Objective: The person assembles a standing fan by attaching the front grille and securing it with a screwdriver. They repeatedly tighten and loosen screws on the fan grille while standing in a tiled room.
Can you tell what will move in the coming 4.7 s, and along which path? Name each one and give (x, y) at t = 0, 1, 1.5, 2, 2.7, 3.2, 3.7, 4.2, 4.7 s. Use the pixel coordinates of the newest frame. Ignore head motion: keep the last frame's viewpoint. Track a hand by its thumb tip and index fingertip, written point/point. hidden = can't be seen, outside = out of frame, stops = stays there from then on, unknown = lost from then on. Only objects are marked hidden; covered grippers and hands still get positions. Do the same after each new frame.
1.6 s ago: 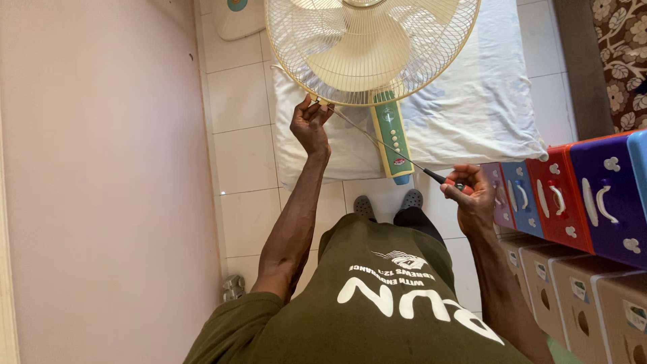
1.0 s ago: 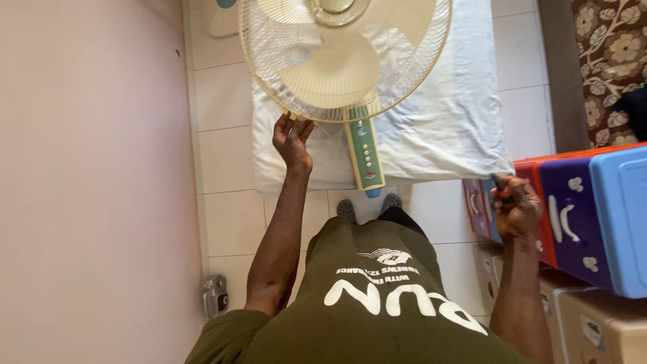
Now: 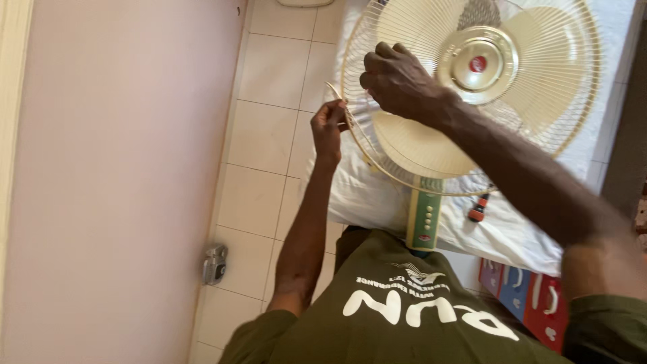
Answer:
long screwdriver with red and black handle: (485, 197) (485, 197) (497, 188) (506, 182) (445, 247) (434, 242) (428, 244) stops
left hand: (342, 102)/(346, 101) (348, 116)/(341, 94) (345, 139)/(345, 125) (442, 227)/(443, 223) (396, 197)/(379, 177) (392, 188)/(375, 168) (391, 191)/(377, 171) (389, 189)/(363, 160) (383, 180)/(365, 159)
right hand: (367, 86)/(371, 85) (367, 87)/(374, 83) (482, 149)/(488, 144) (499, 205)/(498, 205) (482, 290)/(479, 279) (466, 286)/(462, 277) (457, 289)/(453, 282) (450, 292)/(447, 282) (451, 289)/(450, 279)

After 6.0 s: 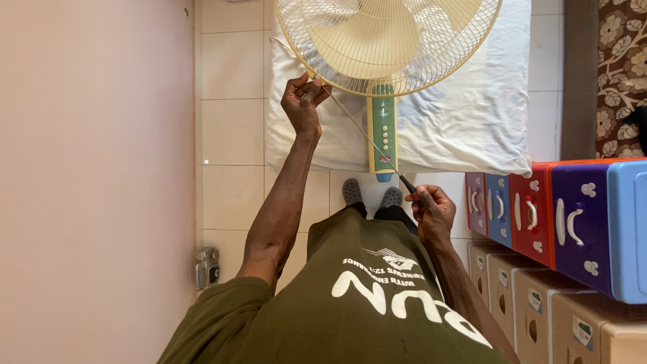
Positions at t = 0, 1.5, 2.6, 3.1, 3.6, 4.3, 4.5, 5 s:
long screwdriver with red and black handle: (388, 162) (391, 159) (428, 167) (492, 101) (468, 86) (417, 54) stops
left hand: (317, 80)/(311, 73) (316, 78)/(309, 73) (318, 76)/(307, 71) (321, 79)/(312, 75) (267, 11)/(277, 16) (273, 8)/(277, 17) outside/(277, 7) outside
right hand: (420, 189)/(420, 188) (415, 190)/(419, 179) (450, 185)/(447, 187) (483, 140)/(492, 138) outside outside outside outside

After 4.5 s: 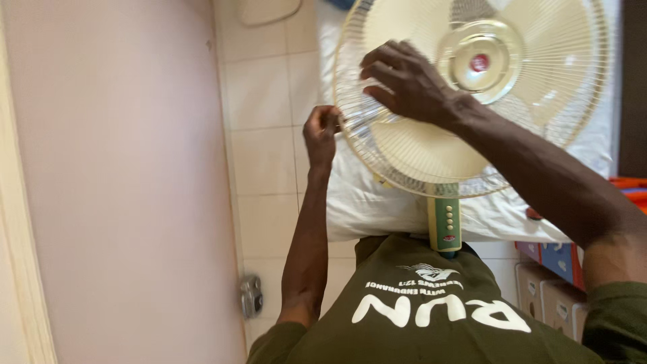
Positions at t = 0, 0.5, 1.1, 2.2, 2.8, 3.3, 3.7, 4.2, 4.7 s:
long screwdriver with red and black handle: (534, 212) (534, 212) (534, 212) (573, 177) (466, 260) (483, 269) (482, 270) (480, 283) (488, 295)
left hand: (335, 107)/(336, 107) (540, 119)/(548, 87) (586, 55)/(587, 52) (551, 228)/(546, 224) (397, 212)/(388, 196) (410, 207)/(386, 187) (410, 203)/(381, 182) (399, 201)/(373, 178) (397, 196)/(376, 177)
right hand: (368, 92)/(370, 75) (618, 64)/(587, 69) (617, 60)/(581, 62) (542, 194)/(547, 195) (491, 280)/(485, 263) (498, 283)/(493, 265) (493, 286)/(487, 269) (499, 290)/(500, 282) (519, 299)/(519, 295)

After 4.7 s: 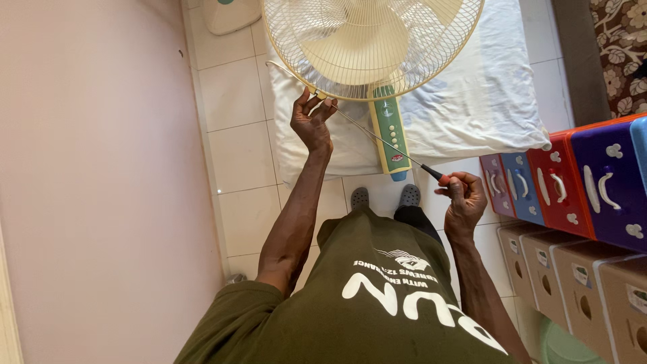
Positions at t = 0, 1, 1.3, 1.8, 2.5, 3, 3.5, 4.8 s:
long screwdriver with red and black handle: (408, 158) (407, 158) (408, 156) (406, 157) (407, 155) (409, 151) (439, 150) hidden
left hand: (329, 99)/(310, 88) (323, 98)/(310, 88) (322, 95)/(310, 86) (322, 95)/(310, 85) (320, 93)/(310, 84) (319, 94)/(310, 84) (321, 95)/(308, 87) (269, 45)/(276, 45)
right hand: (452, 180)/(452, 177) (441, 186)/(451, 173) (451, 172)/(445, 174) (443, 174)/(441, 169) (438, 179)/(443, 165) (444, 171)/(443, 168) (494, 160)/(485, 163) (278, 25)/(271, 18)

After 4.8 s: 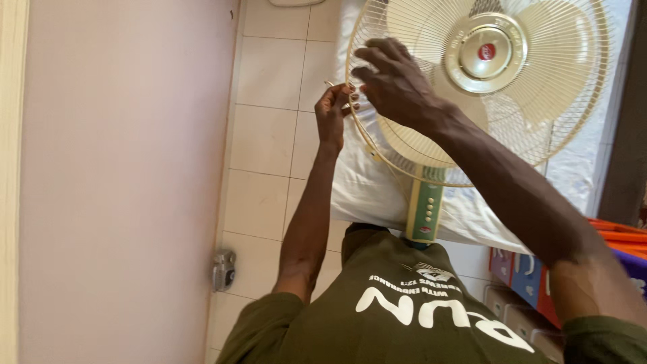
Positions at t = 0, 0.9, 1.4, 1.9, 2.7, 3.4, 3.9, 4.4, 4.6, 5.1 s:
long screwdriver with red and black handle: hidden hidden (573, 126) (573, 126) (573, 126) (573, 126) (573, 126) (573, 126) (566, 144) (553, 182)
left hand: (344, 89)/(350, 86) (340, 81)/(344, 79) (393, 72)/(392, 56) (572, 130)/(591, 109) (578, 113)/(565, 102) (587, 112)/(579, 104) (577, 110)/(585, 103) (442, 136)/(427, 118) (354, 110)/(347, 98) (358, 167)/(363, 169)
right hand: (366, 86)/(362, 76) (367, 66)/(366, 56) (539, 72)/(558, 61) (578, 133)/(583, 113) (576, 124)/(568, 124) (574, 128)/(568, 127) (583, 128)/(575, 126) (568, 165)/(562, 155) (581, 153)/(590, 137) (540, 204)/(546, 206)

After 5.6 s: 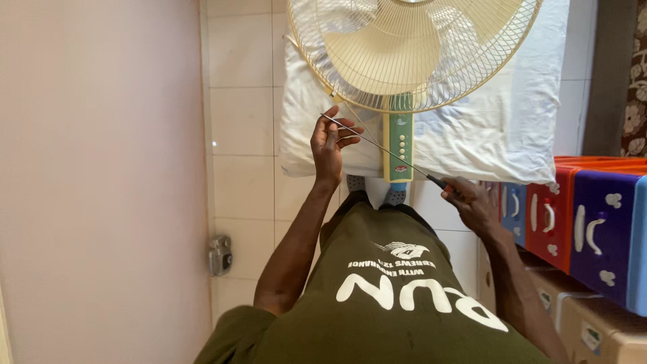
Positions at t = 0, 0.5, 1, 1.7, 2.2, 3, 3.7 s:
long screwdriver with red and black handle: (408, 165) (418, 172) (411, 173) (409, 176) (412, 175) (551, 172) (541, 85)
left hand: (335, 121)/(339, 107) (348, 110)/(340, 100) (346, 104)/(326, 85) (340, 101)/(327, 83) (338, 97)/(327, 81) (342, 105)/(322, 88) (324, 125)/(331, 122)
right hand: (443, 193)/(441, 182) (445, 205)/(446, 196) (433, 206)/(435, 198) (431, 206)/(438, 201) (435, 204)/(439, 198) (543, 188)/(539, 184) (472, 119)/(469, 113)

